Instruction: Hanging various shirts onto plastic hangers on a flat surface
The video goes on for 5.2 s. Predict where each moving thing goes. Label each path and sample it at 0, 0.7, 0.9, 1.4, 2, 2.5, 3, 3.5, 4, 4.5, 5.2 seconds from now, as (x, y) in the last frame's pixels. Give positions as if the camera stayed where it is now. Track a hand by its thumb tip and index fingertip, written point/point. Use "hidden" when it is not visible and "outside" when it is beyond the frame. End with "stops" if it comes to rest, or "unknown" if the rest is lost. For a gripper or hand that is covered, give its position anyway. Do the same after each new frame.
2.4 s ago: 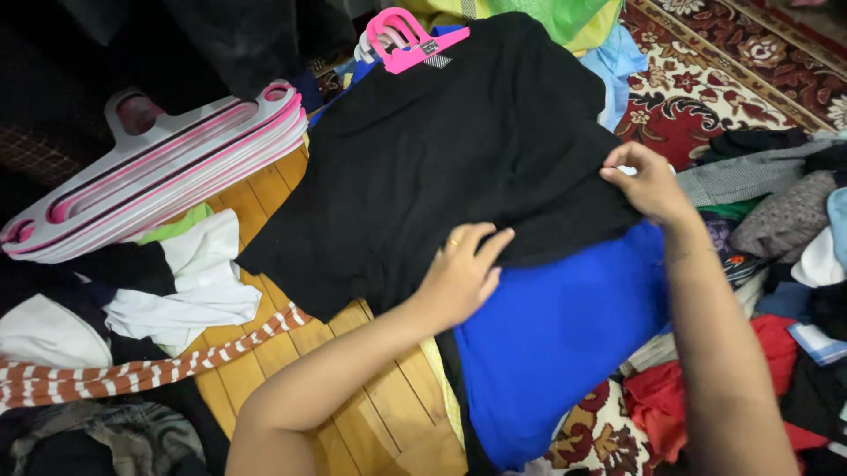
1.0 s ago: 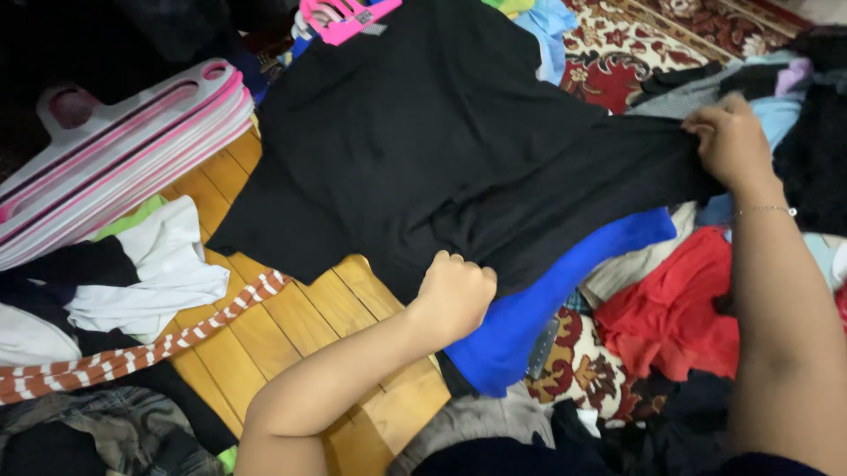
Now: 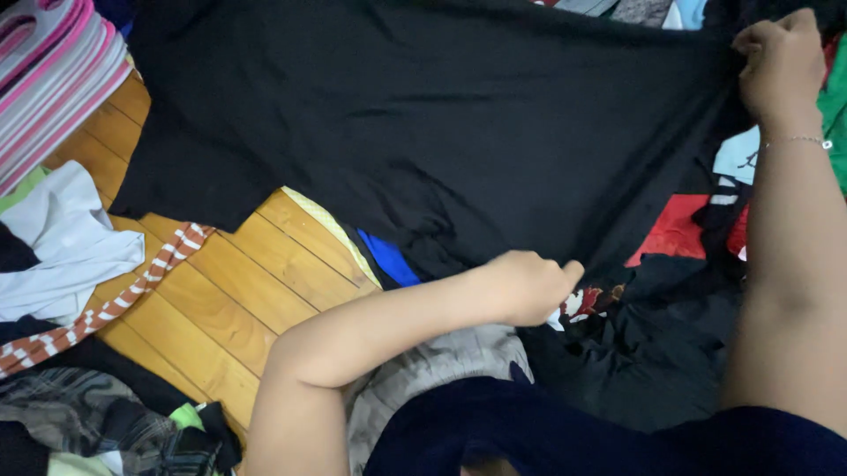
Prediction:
black T-shirt: (423, 112) (384, 88) (379, 88) (379, 88) (379, 88) (379, 88) (377, 87) (362, 58) (415, 52) (412, 41) (412, 41)
left hand: (547, 293)/(559, 282) (539, 203)/(556, 189) (384, 110)/(397, 90) (249, 110)/(236, 82) (216, 57)/(174, 44) (171, 82)/(144, 59) (189, 134)/(174, 137) (76, 93)/(63, 68) (308, 77)/(286, 47) (311, 71)/(290, 45) (349, 144)/(335, 111)
right hand: (755, 43)/(739, 40) (582, 69)/(570, 56) (464, 102)/(454, 77) (325, 135)/(314, 80) (254, 27)/outside (245, 9)/outside (245, 3)/outside (249, 6)/outside outside outside (212, 51)/(213, 33)

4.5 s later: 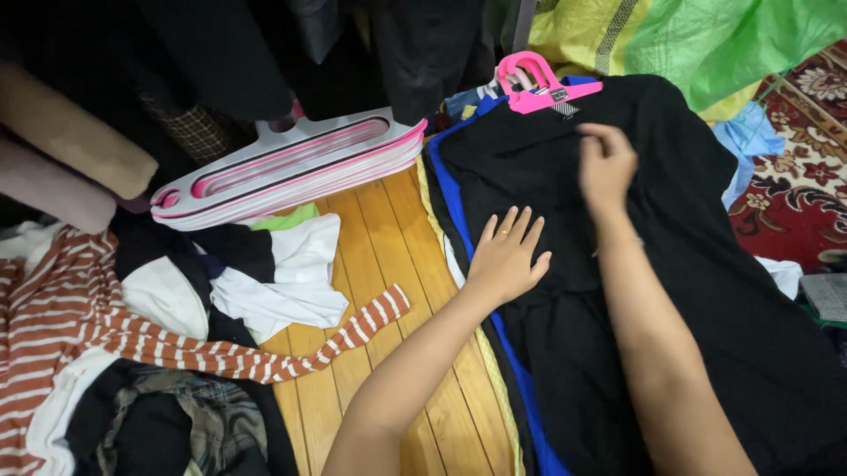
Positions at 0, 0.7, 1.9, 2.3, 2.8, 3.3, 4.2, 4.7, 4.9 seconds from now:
rust and white striped shirt: (53, 331) (53, 331) (53, 331) outside outside outside outside outside outside
left hand: (549, 255)/(540, 221) (548, 337)/(549, 296) (82, 342)/(68, 331) (38, 327)/(34, 326) (7, 337)/outside outside (38, 387)/outside outside outside
right hand: (589, 141)/(579, 130) (471, 188)/(477, 169) (72, 348)/(40, 310) (17, 311)/(59, 291) (97, 241)/(97, 211) (101, 248)/(115, 218) (92, 233)/(88, 226) (31, 302)/(47, 261) (42, 331)/(29, 266)

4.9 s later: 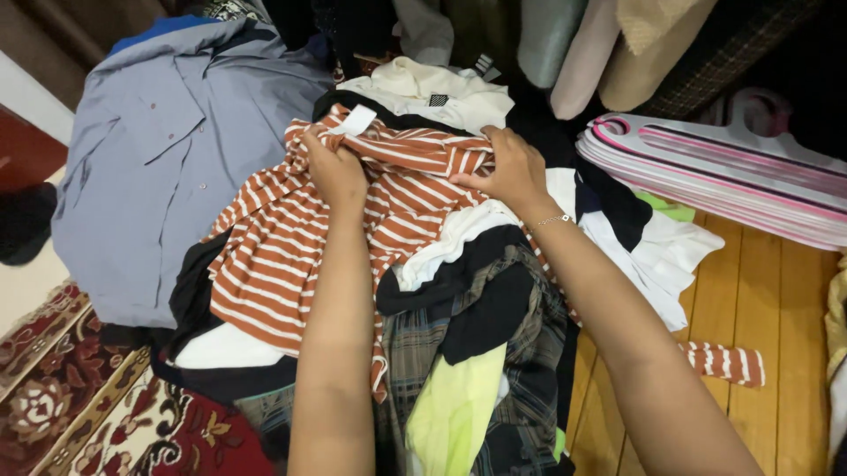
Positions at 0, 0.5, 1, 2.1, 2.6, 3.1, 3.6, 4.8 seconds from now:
rust and white striped shirt: (337, 225) (329, 231) (342, 246) (612, 335) (612, 329) (631, 353) (699, 350) (683, 377)
left hand: (333, 148)/(323, 129) (370, 161)/(370, 150) (393, 186)/(398, 170) (625, 307)/(643, 292) (617, 268)/(609, 241) (662, 335)/(658, 309) (617, 234)/(616, 218) (576, 264)/(598, 237)
right hand: (451, 180)/(483, 129) (497, 187)/(513, 174) (548, 264)/(555, 253) outside (840, 360)/(844, 313) (766, 356)/(798, 324) outside outside

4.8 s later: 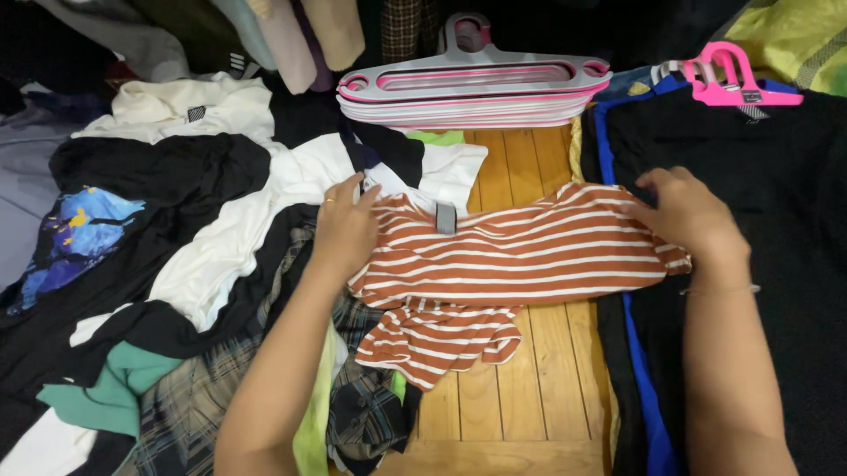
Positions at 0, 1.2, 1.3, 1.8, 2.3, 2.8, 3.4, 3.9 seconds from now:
white plastic hanger: (472, 71) (474, 84) (476, 93) (471, 126) (477, 112) (529, 138) (583, 160) (597, 186)
left hand: (365, 216)/(376, 185) (450, 259)/(456, 240) (450, 258)/(455, 240) (449, 254)/(455, 232) (412, 226)/(419, 218) (426, 226)/(443, 188) (429, 237)/(459, 221) (403, 210)/(406, 201)
right hand: (622, 207)/(639, 187) (485, 142)/(494, 110) (482, 139)/(497, 121) (507, 140)/(523, 108) (517, 110)/(513, 96) (593, 156)/(589, 128) (644, 174)/(630, 140) (654, 189)/(630, 161)

